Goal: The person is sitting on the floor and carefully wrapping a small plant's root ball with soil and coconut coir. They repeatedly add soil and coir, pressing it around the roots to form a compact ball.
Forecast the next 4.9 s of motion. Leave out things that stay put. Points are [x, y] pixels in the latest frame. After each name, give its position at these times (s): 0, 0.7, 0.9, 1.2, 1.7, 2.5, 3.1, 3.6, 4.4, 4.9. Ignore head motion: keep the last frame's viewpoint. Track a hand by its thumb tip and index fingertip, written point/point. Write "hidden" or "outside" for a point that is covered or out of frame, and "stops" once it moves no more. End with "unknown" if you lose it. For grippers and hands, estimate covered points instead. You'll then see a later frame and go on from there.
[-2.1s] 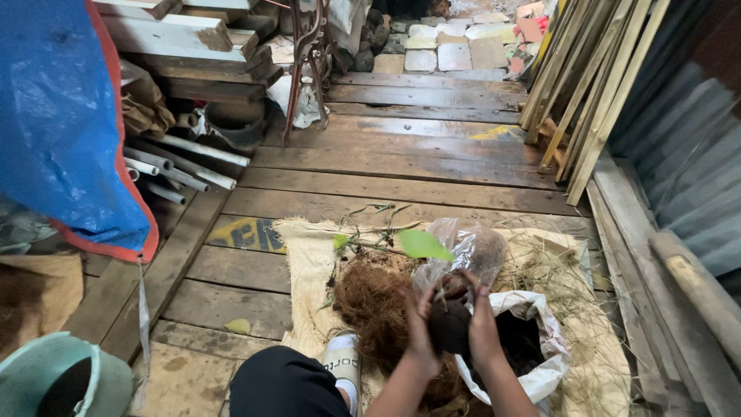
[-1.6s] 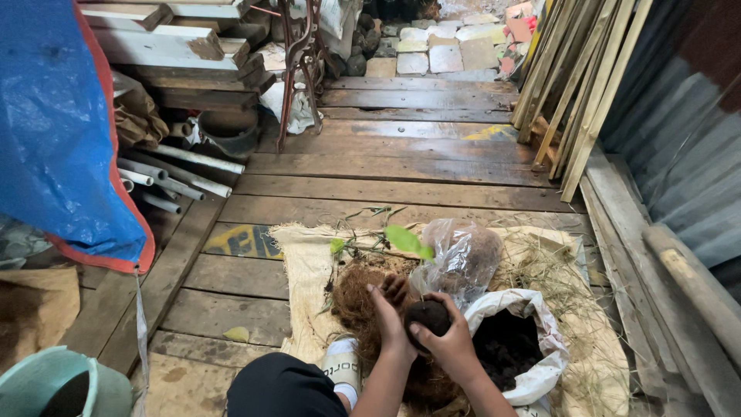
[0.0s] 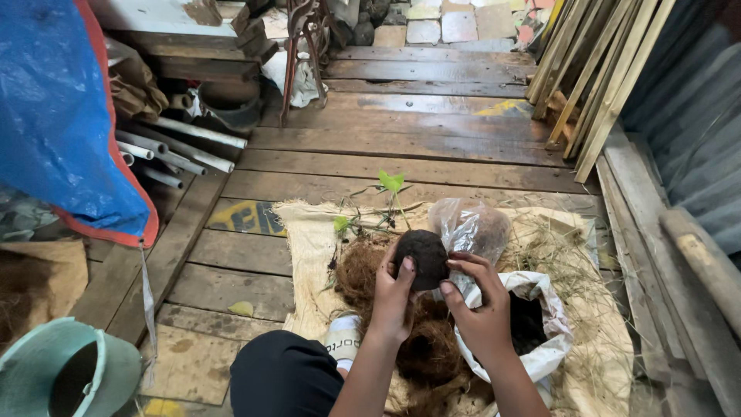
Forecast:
dark soil ball with green seedling: [420, 259] [402, 263] [401, 262] [400, 261] [403, 265] [446, 291] [498, 263] [485, 271] [488, 238] [483, 238]
left hand: [408, 256]/[411, 236] [383, 249]/[391, 238] [385, 250]/[390, 238] [383, 248]/[388, 236] [373, 252]/[390, 241] [417, 271]/[433, 254] [487, 322]/[467, 253] [496, 317]/[491, 244] [494, 271]/[497, 217] [483, 267]/[494, 218]
right hand: [445, 284]/[453, 264] [423, 308]/[416, 267] [419, 308]/[414, 271] [418, 308]/[418, 271] [421, 305]/[431, 263] [485, 283]/[442, 255] [508, 262]/[512, 232] [496, 273]/[496, 232] [510, 248]/[500, 214] [501, 243]/[498, 231]

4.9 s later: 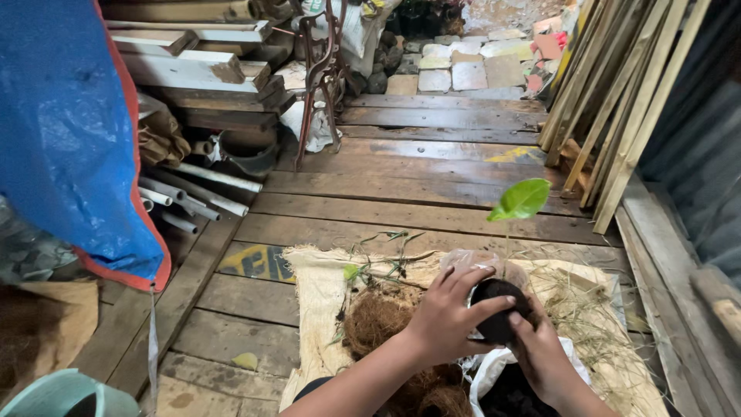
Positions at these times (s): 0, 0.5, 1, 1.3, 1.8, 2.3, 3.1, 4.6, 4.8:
dark soil ball with green seedling: [498, 310] [483, 336] [488, 339] [481, 356] [483, 347] [487, 352] [489, 362] [487, 348] [481, 335]
left hand: [499, 347]/[510, 298] [493, 374]/[502, 319] [498, 371]/[506, 320] [488, 399]/[495, 328] [476, 379]/[494, 325] [485, 393]/[496, 335] [485, 397]/[497, 344] [492, 390]/[488, 322] [485, 371]/[490, 316]
right hand: [518, 314]/[514, 298] [530, 326]/[492, 319] [504, 340]/[506, 322] [516, 333]/[480, 330] [507, 345]/[498, 324] [496, 353]/[499, 316] [487, 372]/[490, 320] [527, 320]/[482, 315] [520, 328]/[492, 301]

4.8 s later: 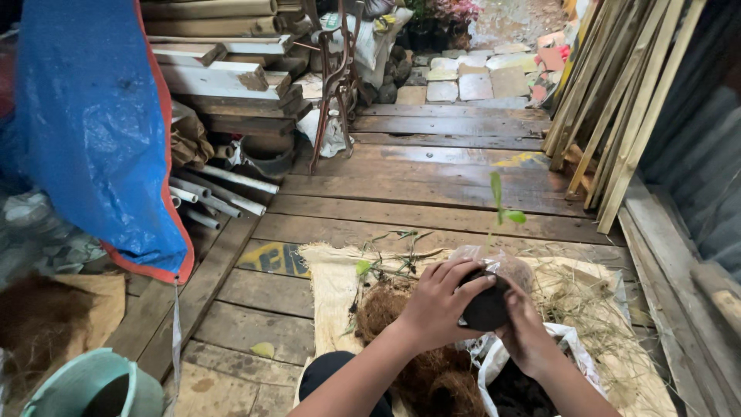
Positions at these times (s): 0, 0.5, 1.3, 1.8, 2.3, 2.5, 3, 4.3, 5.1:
dark soil ball with green seedling: [483, 301] [434, 310] [461, 307] [501, 323] [486, 322] [486, 315] [482, 320] [487, 314] [483, 308]
left hand: [487, 330]/[490, 277] [441, 332]/[440, 284] [463, 341]/[465, 277] [501, 351]/[504, 290] [501, 358]/[491, 287] [492, 349]/[489, 283] [490, 357]/[483, 287] [490, 344]/[487, 285] [490, 342]/[487, 281]
right hand: [518, 294]/[493, 277] [447, 310]/[438, 286] [507, 322]/[496, 299] [514, 334]/[516, 311] [519, 318]/[487, 312] [506, 320]/[503, 301] [517, 314]/[494, 307] [496, 321]/[493, 299] [506, 309]/[498, 295]

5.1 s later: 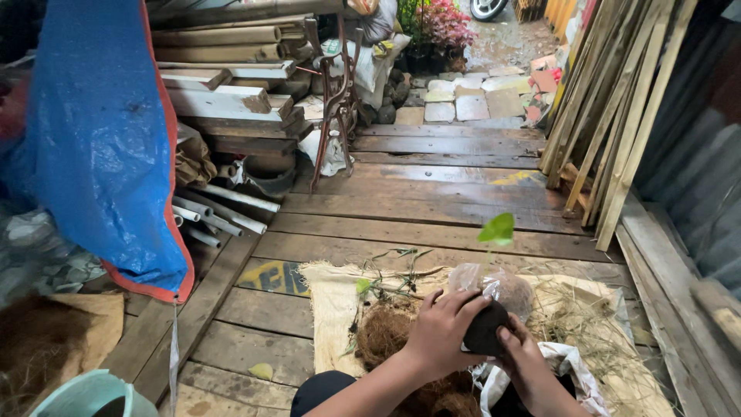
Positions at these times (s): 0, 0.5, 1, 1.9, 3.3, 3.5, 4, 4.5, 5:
dark soil ball with green seedling: [483, 327] [476, 333] [486, 332] [480, 338] [483, 336] [486, 334] [481, 327] [488, 309] [488, 309]
left hand: [490, 361]/[485, 299] [485, 372]/[477, 304] [480, 360]/[488, 306] [477, 372]/[488, 314] [488, 372]/[494, 328] [492, 374]/[494, 321] [499, 362]/[481, 298] [499, 343]/[488, 287] [498, 341]/[485, 282]
right hand: [505, 328]/[497, 313] [509, 338]/[483, 320] [487, 337]/[492, 317] [475, 343]/[486, 314] [473, 362]/[495, 301] [475, 356]/[502, 296] [525, 305]/[481, 307] [500, 306]/[495, 283] [498, 300]/[493, 284]

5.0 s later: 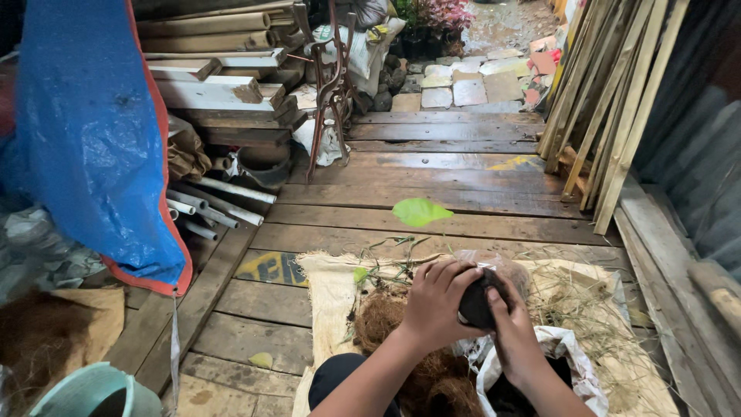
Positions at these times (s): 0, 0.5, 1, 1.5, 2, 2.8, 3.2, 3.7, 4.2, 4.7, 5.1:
dark soil ball with green seedling: [482, 299] [501, 328] [514, 343] [493, 323] [494, 324] [522, 369] [533, 350] [509, 305] [498, 320] [502, 328] [502, 338]
left hand: [492, 330]/[478, 271] [509, 361]/[505, 301] [521, 379]/[513, 318] [500, 357]/[504, 296] [505, 366]/[506, 295] outside/[552, 346] [543, 410]/[551, 322] [510, 348]/[527, 278] [494, 355]/[516, 296] [498, 362]/[522, 307] [513, 374]/[519, 304]
right hand: [492, 289]/[488, 273] [510, 327]/[509, 303] [523, 351]/[533, 312] [506, 321]/[506, 299] [511, 315]/[502, 297] [548, 362]/[530, 343] [546, 350]/[544, 314] [521, 317]/[526, 281] [487, 338]/[507, 296] [490, 345]/[511, 302] [536, 332]/[496, 318]

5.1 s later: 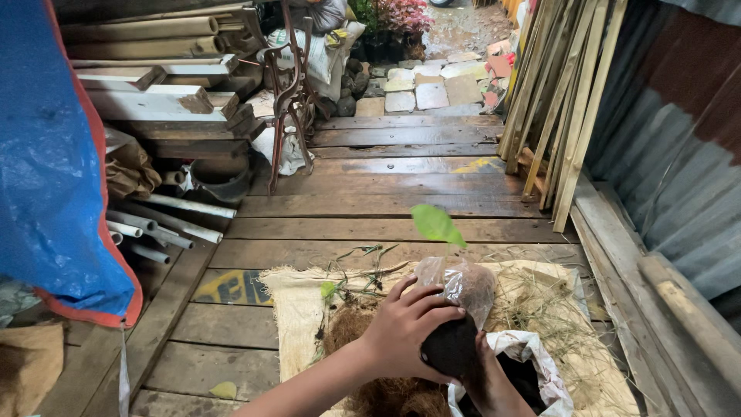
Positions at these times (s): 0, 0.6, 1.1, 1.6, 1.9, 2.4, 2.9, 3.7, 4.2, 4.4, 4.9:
dark soil ball with green seedling: [452, 343] [452, 344] [462, 338] [460, 337] [462, 338] [473, 333] [473, 333] [455, 332] [458, 347] [456, 346] [457, 353]
left hand: [457, 380]/[460, 311] [451, 378]/[466, 323] [459, 377]/[477, 321] [463, 379]/[473, 309] [461, 379]/[479, 310] [456, 366]/[472, 320] [454, 368]/[471, 327] [456, 372]/[470, 316] [438, 383]/[469, 333] [458, 377]/[471, 325] [455, 386]/[471, 334]
right hand: [485, 333]/[451, 322] [487, 336]/[459, 314] [485, 341]/[478, 308] [491, 336]/[471, 309] [476, 337]/[466, 306] [496, 331]/[489, 303] [484, 338]/[476, 305] [488, 322]/[480, 291] [470, 341]/[471, 297] [466, 339]/[475, 293] [494, 340]/[467, 304]

